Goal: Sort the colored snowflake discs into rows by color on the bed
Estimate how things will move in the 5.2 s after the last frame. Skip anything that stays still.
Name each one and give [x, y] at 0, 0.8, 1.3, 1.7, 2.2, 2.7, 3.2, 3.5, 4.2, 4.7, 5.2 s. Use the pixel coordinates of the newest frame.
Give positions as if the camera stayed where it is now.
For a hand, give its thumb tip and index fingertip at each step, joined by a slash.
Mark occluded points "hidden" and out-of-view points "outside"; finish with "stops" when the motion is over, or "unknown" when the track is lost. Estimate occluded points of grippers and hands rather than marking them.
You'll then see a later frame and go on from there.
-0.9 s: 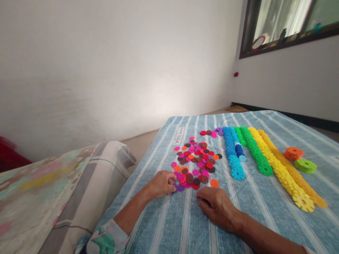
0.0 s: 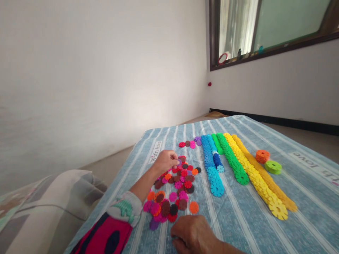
purple snowflake disc: [154, 224] [154, 224] [154, 224] [154, 224] [154, 224] [154, 224] [154, 224] [154, 224] [156, 226] [152, 212] [153, 208]
left hand: [179, 163]/[178, 163] [196, 143]/[200, 143] [186, 147]/[189, 147] [156, 190]/[158, 195] [148, 211]/[152, 206] [146, 208]/[150, 204] [160, 213]/[161, 215] [155, 210]/[156, 216] [158, 230]/[154, 230] [153, 211]/[151, 216] [153, 212]/[155, 208]

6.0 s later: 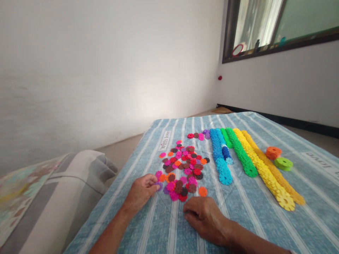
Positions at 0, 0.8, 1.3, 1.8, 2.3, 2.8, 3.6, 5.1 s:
purple snowflake disc: [159, 186] [206, 133] [207, 134] [208, 137] stops
left hand: [160, 186]/[158, 184] [203, 135]/[207, 135] [204, 134]/[207, 134] [189, 141]/[191, 143] [173, 169]/[174, 174] [170, 183]/[170, 185] [170, 190]/[169, 190] [176, 188]/[176, 188]

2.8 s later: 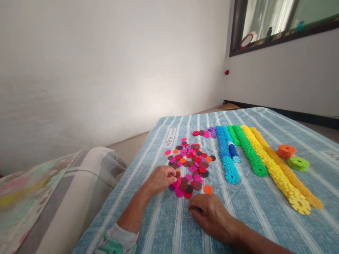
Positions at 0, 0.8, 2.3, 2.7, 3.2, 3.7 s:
left hand: [175, 179]/[175, 181] [175, 186]/[174, 186] [180, 185]/[180, 185] [179, 182]/[180, 184] [177, 178]/[177, 177] [180, 183]/[179, 183]

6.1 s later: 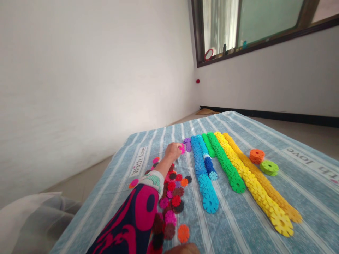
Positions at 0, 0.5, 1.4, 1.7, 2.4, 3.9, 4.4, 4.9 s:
purple snowflake disc: [135, 250] [135, 250] [135, 250] [135, 250] [135, 252] [161, 168] [160, 167] hidden
left hand: [179, 151]/[183, 148] [163, 163]/[167, 162] [129, 250]/[131, 253] [128, 250]/[131, 253] outside [160, 174]/[166, 168] [159, 173]/[164, 169] [158, 173]/[163, 170]

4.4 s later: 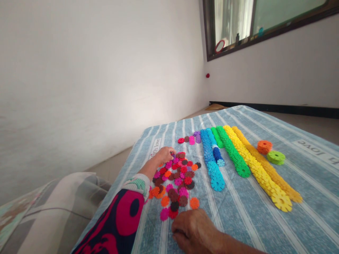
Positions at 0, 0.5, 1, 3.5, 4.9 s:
purple snowflake disc: [173, 154] hidden hidden [198, 142] [198, 142]
left hand: [172, 158]/[176, 156] [171, 159]/[175, 157] [170, 159]/[174, 157] [187, 143]/[190, 143] [161, 182]/[166, 179]
right hand: [178, 238]/[180, 240] [178, 239]/[180, 242] [178, 239]/[179, 242] [166, 238]/[170, 237] [181, 236]/[179, 244]

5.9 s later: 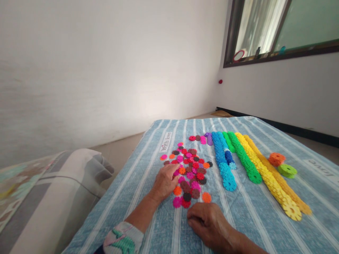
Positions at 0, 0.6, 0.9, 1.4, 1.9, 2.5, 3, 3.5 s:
left hand: [176, 176]/[182, 166] [177, 175]/[181, 169] [179, 176]/[185, 168] [179, 173]/[182, 171] [192, 166]/[194, 164] [190, 164]/[189, 160] [194, 174]/[192, 173] [205, 167]/[203, 171]

